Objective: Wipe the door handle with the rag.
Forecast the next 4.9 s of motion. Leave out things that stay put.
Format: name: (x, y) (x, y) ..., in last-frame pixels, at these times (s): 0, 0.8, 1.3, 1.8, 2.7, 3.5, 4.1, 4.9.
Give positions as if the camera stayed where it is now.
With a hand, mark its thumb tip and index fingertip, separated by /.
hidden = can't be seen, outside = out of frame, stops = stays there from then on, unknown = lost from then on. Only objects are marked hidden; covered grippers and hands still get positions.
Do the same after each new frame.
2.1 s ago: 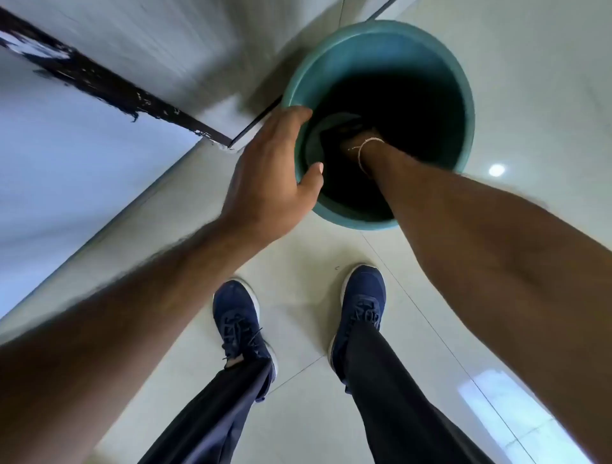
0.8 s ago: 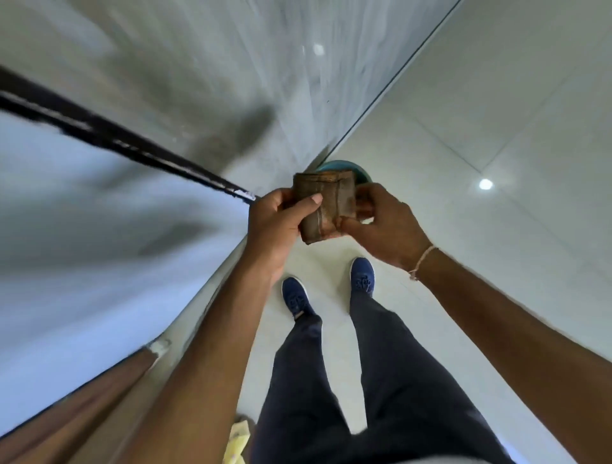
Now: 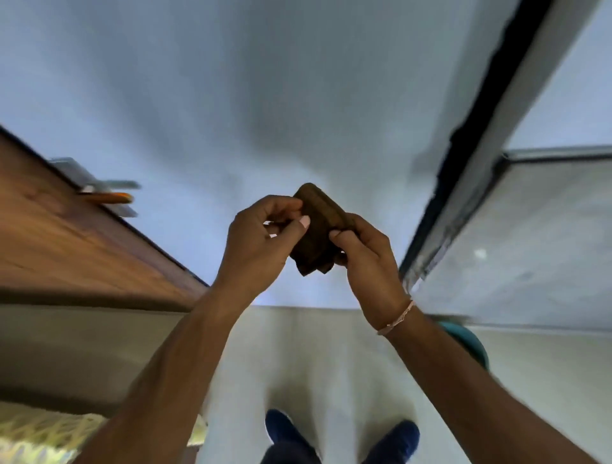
brown folded rag: (318, 230) (72, 169) (63, 175) (89, 190) (98, 196) (67, 189) (93, 192) (97, 191)
left hand: (303, 219)/(302, 205) (47, 183)/(44, 180) (49, 199)/(5, 173) (59, 215)/outside (57, 217)/(0, 178) stops
right hand: (339, 238)/(324, 232) (83, 171)/(70, 155) (68, 174)/(66, 160) (88, 198)/(82, 182) (103, 216)/(89, 186) (45, 208)/(66, 191) (93, 200)/(89, 193) (99, 201)/(91, 190)

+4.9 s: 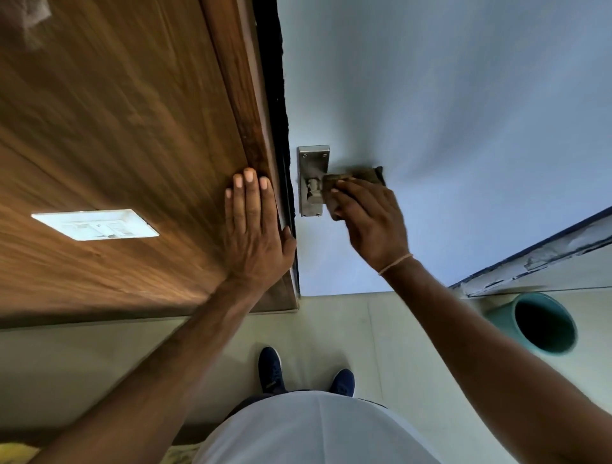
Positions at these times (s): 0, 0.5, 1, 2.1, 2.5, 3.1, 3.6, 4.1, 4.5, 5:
brown folded rag: (349, 188) (361, 187) (355, 186) (332, 228) (331, 217) (324, 215) (321, 213) (337, 214) (342, 213) (354, 210)
right hand: (350, 201)/(341, 188) (361, 198)/(351, 183) (357, 194)/(348, 179) (350, 231)/(338, 217) (338, 226)/(331, 196) (335, 230)/(323, 211) (330, 228)/(316, 198) (342, 231)/(339, 193) (344, 232)/(340, 201) (355, 229)/(354, 192)

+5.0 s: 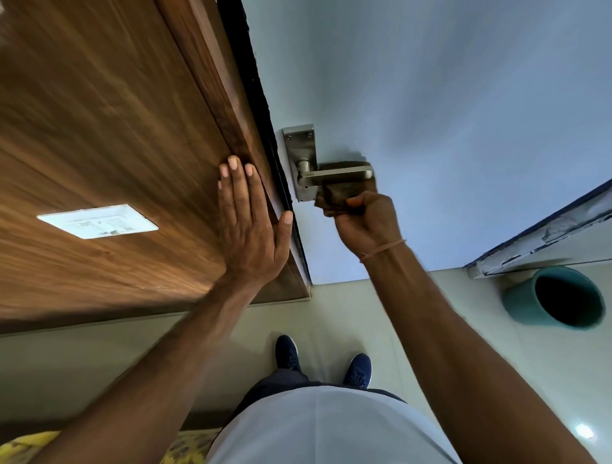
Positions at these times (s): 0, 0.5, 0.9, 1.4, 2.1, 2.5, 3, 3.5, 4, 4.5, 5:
brown folded rag: (344, 188) (365, 183) (356, 164) (326, 168) (305, 166) (323, 172) (317, 175) (328, 175) (338, 179) (333, 176) (333, 174)
right hand: (346, 208)/(344, 171) (368, 202)/(368, 164) (330, 190)/(323, 162) (319, 185)/(312, 171) (295, 178)/(287, 176) (331, 175)/(319, 163) (319, 182)/(329, 163) (330, 187)/(338, 173) (336, 186)/(344, 177) (333, 187)/(335, 171) (328, 187)/(330, 170)

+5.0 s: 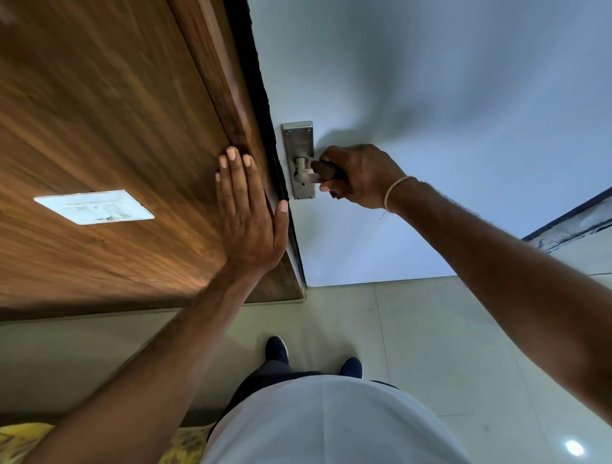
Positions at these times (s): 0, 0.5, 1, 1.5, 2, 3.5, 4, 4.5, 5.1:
brown folded rag: (329, 171) (361, 196) (332, 195) (325, 194) (303, 193) (301, 160) (296, 162) (300, 167) (308, 169)
right hand: (324, 183)/(327, 167) (356, 176)/(359, 182) (340, 196)/(327, 183) (335, 197)/(326, 180) (314, 197)/(313, 172) (299, 177)/(286, 169) (306, 185)/(288, 185) (314, 180)/(309, 185) (321, 173)/(316, 176)

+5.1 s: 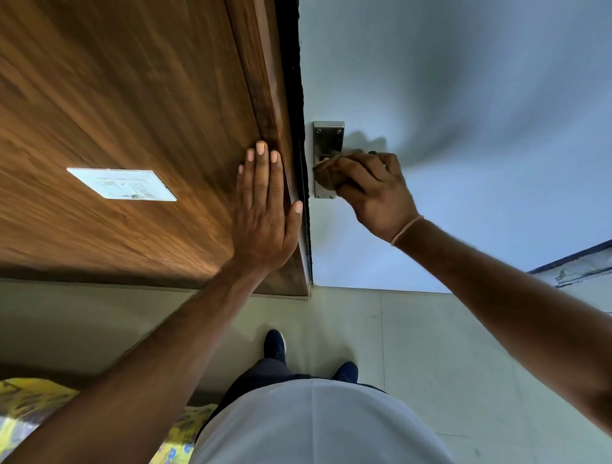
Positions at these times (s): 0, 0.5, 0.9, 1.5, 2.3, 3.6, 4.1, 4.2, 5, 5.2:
brown folded rag: (334, 170) (335, 171) (337, 171) (325, 171) (349, 173) (387, 198) (374, 193) (348, 191) (338, 184) (326, 181)
right hand: (347, 176)/(341, 179) (345, 178)/(355, 179) (342, 186)/(348, 178) (331, 186)/(330, 163) (358, 190)/(365, 163) (392, 189)/(385, 181) (374, 203)/(371, 181) (353, 200)/(350, 180) (329, 207)/(336, 184) (319, 207)/(322, 183)

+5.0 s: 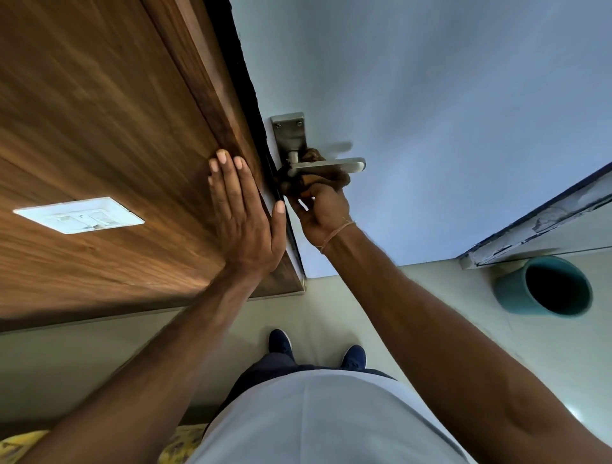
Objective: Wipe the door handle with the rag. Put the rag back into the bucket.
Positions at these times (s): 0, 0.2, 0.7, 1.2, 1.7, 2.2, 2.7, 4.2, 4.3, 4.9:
brown folded rag: (310, 176) (297, 175) (351, 167) (300, 164) (307, 175) (366, 189) (392, 213) outside outside outside
left hand: (273, 196)/(231, 163) (271, 199)/(231, 163) (272, 198)/(230, 163) (270, 199)/(230, 162) (275, 199)/(231, 162) (298, 211)/(260, 174) (365, 177)/(377, 180) outside outside outside
right hand: (304, 202)/(308, 176) (295, 203)/(293, 178) (342, 190)/(344, 171) (315, 179)/(306, 153) (328, 172)/(321, 178) (364, 203)/(371, 186) (423, 196)/(396, 204) outside outside outside

